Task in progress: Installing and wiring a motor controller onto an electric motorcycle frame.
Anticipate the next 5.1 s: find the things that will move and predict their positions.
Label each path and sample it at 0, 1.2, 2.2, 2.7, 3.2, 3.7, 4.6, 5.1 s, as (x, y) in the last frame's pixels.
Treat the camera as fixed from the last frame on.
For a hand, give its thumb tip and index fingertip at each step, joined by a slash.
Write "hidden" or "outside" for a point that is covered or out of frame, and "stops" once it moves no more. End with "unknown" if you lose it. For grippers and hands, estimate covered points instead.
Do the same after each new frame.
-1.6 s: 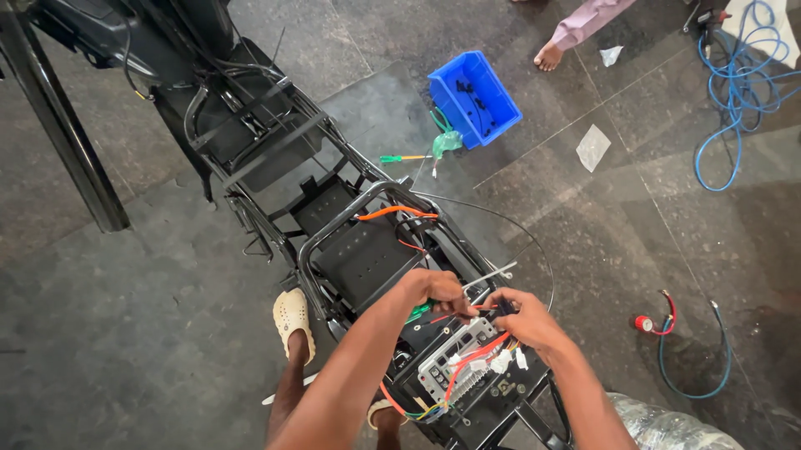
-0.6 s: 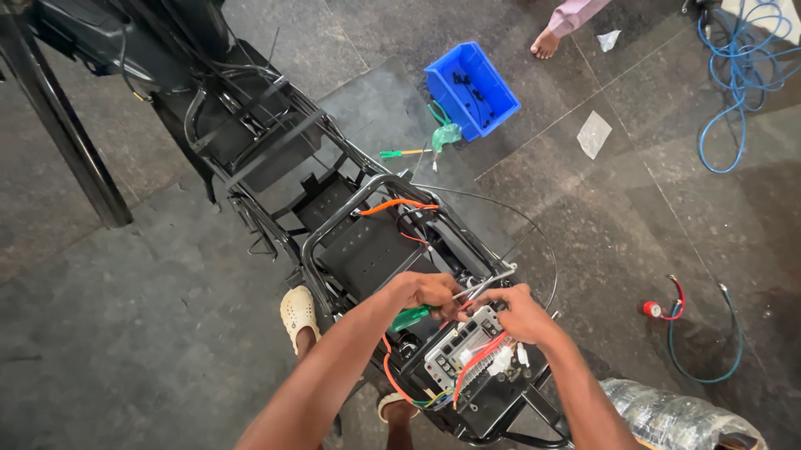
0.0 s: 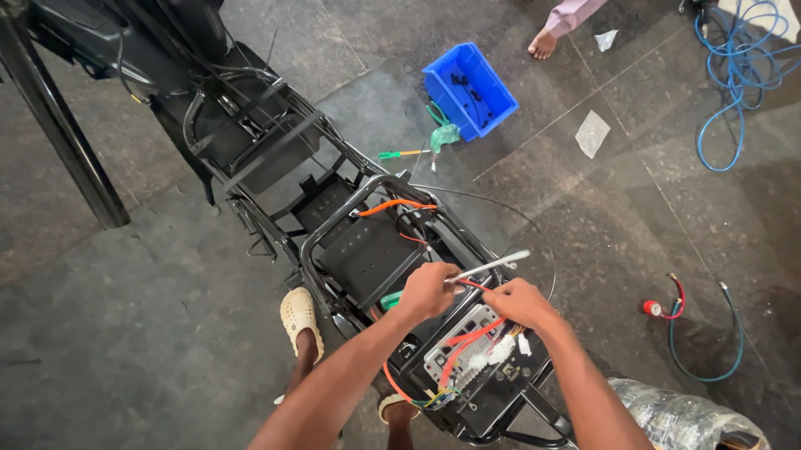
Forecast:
long green-handled screwdriver: (456, 278) (446, 312) outside (556, 400) (554, 393) (542, 373) (534, 346) (520, 359)
wire harness with white connectors and orange leads: (503, 325) (573, 321) (564, 319) stops
red power wire: (473, 285) (488, 304) (473, 315) stops
left hand: (453, 288)/(458, 284) (455, 325)/(443, 318) (498, 428)/(509, 434) (532, 371)/(541, 376) (531, 364)/(540, 369) (504, 358)/(506, 369) (463, 364)/(456, 334) (502, 370)/(527, 364)
right hand: (489, 308)/(494, 318) (574, 329)/(563, 316) outside (574, 424)/(585, 423) (568, 408)/(578, 407) (553, 381)/(565, 359) (545, 332)/(570, 332) (570, 406)/(530, 382)

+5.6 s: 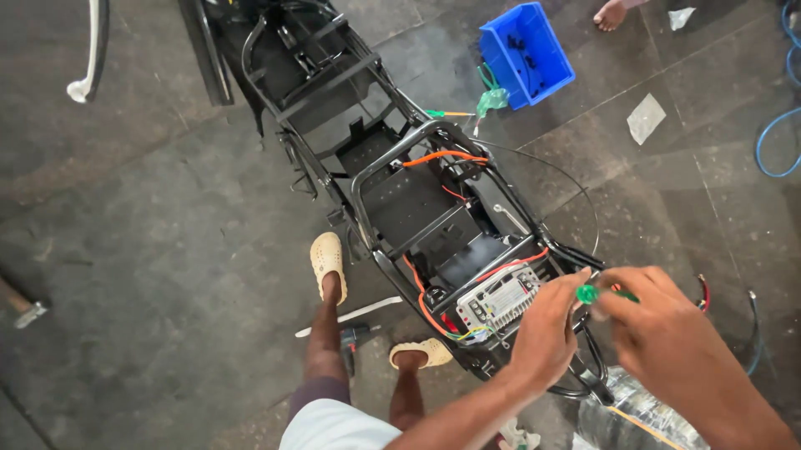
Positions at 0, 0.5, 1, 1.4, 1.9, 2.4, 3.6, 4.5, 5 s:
long green-handled screwdriver: (584, 294) (587, 294) (585, 288) (594, 279) hidden hidden (686, 354) (597, 398) (599, 414)
left hand: (576, 311)/(590, 276) (573, 303)/(587, 284) (579, 296)/(585, 276) (582, 296)/(576, 280) (567, 283)/(552, 277) (556, 279)/(560, 269) (539, 293)/(546, 290) (503, 296)/(490, 287) (514, 274)/(511, 276)
right hand: (612, 328)/(596, 309) (619, 328)/(602, 307) (609, 318)/(597, 287) (609, 276)/(627, 281) (593, 270)/(614, 281) (605, 260)/(627, 282) (718, 371)/(703, 367) outside/(627, 442) outside/(630, 447)

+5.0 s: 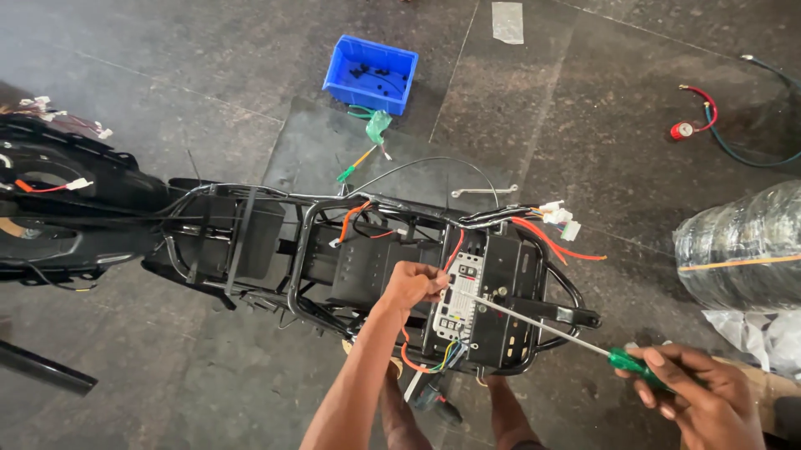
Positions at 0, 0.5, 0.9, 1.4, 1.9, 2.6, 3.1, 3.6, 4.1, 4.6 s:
long green-handled screwdriver: (588, 346) (582, 343) (582, 336) (539, 284) (496, 278) (486, 281) (459, 282) (441, 275) (434, 280) (441, 283)
left hand: (443, 280)/(443, 283) (453, 275)/(450, 278) (456, 275)/(454, 277) (459, 253)/(459, 252) (461, 266)/(459, 259) (459, 264)/(457, 258) (456, 267)/(450, 249) (454, 267)/(449, 259) (449, 268)/(449, 259) (444, 294)/(455, 267)
right hand: (658, 364)/(634, 357) (636, 351)/(616, 351) (632, 345)/(616, 345) (565, 307)/(569, 283) (519, 295)/(514, 276) (506, 296)/(502, 277) (474, 297)/(464, 275) (461, 283)/(445, 268) (446, 279)/(445, 267) (439, 268)/(442, 255)

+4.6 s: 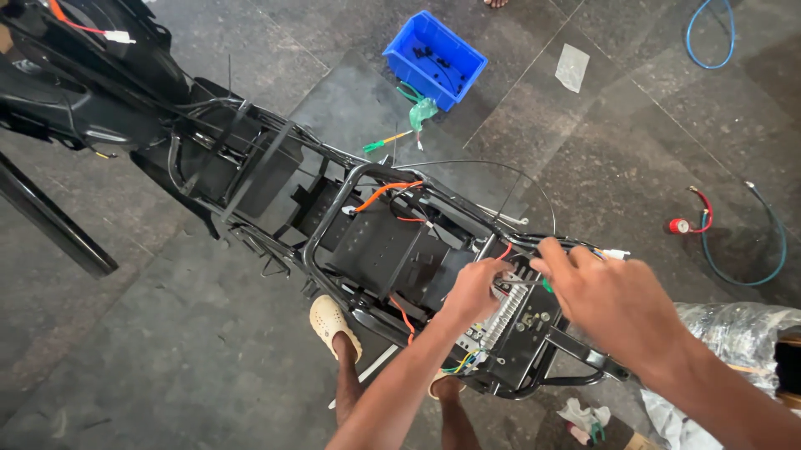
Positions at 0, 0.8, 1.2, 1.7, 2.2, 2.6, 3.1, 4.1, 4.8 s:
long green-handled screwdriver: (544, 285) (542, 284) (537, 286) (538, 291) (551, 289) (536, 282) (521, 275) (565, 301) (563, 297)
left hand: (488, 297)/(509, 273) (510, 292)/(518, 279) (504, 299)/(519, 266) (509, 295)/(518, 277) (503, 302)/(513, 286) (504, 303)/(512, 285) (473, 328)/(481, 284) (471, 336)/(486, 289) (473, 336)/(484, 288)
right hand: (546, 270)/(557, 257) (543, 285)/(580, 286) (557, 298)/(561, 283) (546, 301)/(576, 294) (559, 297)/(569, 286) (567, 294)/(568, 292) (557, 302)/(568, 298) (595, 321)/(628, 327) (586, 313)/(616, 318)

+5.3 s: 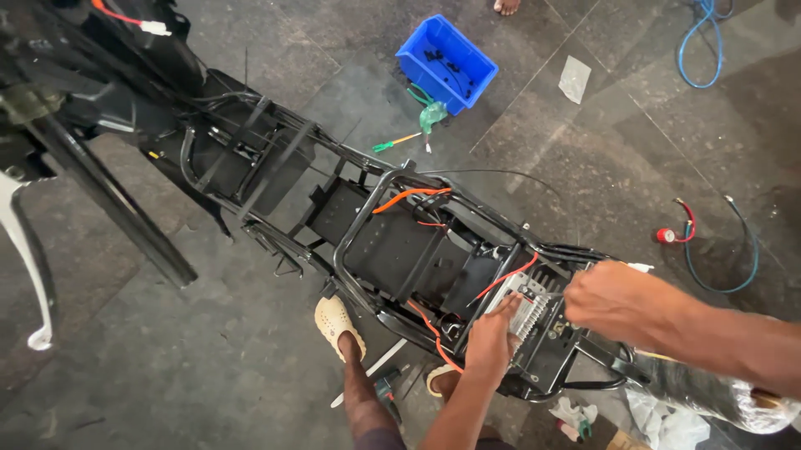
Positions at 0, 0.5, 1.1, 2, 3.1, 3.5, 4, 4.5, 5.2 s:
long green-handled screwdriver: (559, 296) (603, 300) (590, 294) hidden hidden hidden (700, 316) (660, 399) (591, 439)
small silver terminal screw: hidden hidden hidden hidden hidden hidden hidden (546, 354) (503, 366)
left hand: (506, 344)/(517, 298) (514, 334)/(523, 297) (560, 304)/(563, 314) (573, 306)/(582, 315) (574, 305)/(577, 301) (547, 309)/(547, 298) (547, 314)/(560, 311) (577, 357)/(577, 354) (478, 297)/(481, 296)
right hand: (592, 308)/(598, 306) (609, 309)/(606, 291) (581, 302)/(592, 279) (621, 319)/(620, 311) (620, 302)/(632, 313) (634, 308)/(625, 304) (722, 333)/(707, 324) (687, 439)/(691, 419) outside

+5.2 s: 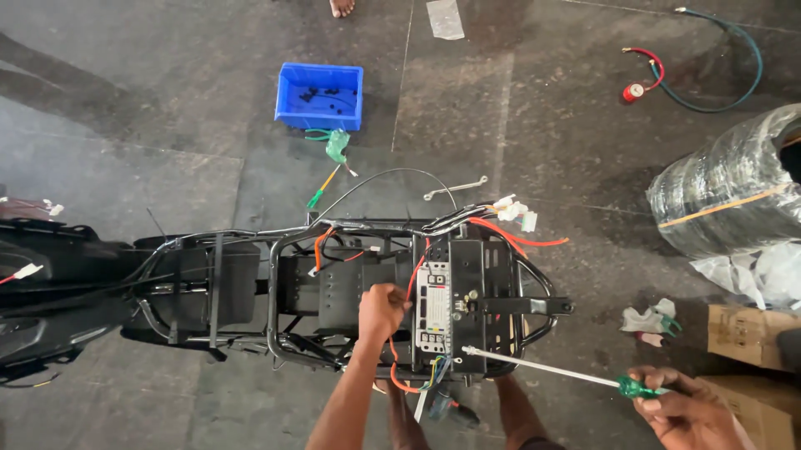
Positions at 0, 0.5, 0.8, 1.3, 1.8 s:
long green-handled screwdriver: (582, 375) (577, 381) (571, 380) (566, 373) (562, 380)
red power wire: (416, 271) (432, 239) (431, 237) (441, 244) (432, 239)
small silver terminal screw: (468, 350) (462, 353) (458, 347) (454, 339) (447, 347)
left hand: (401, 307)/(403, 304) (421, 258)/(421, 251) (420, 254)/(423, 250) (441, 266)/(433, 263) (428, 257)/(433, 266)
right hand: (659, 409)/(658, 389) (654, 414)/(653, 397) (650, 414)/(648, 396) (643, 407)/(641, 390) (630, 411)/(628, 392)

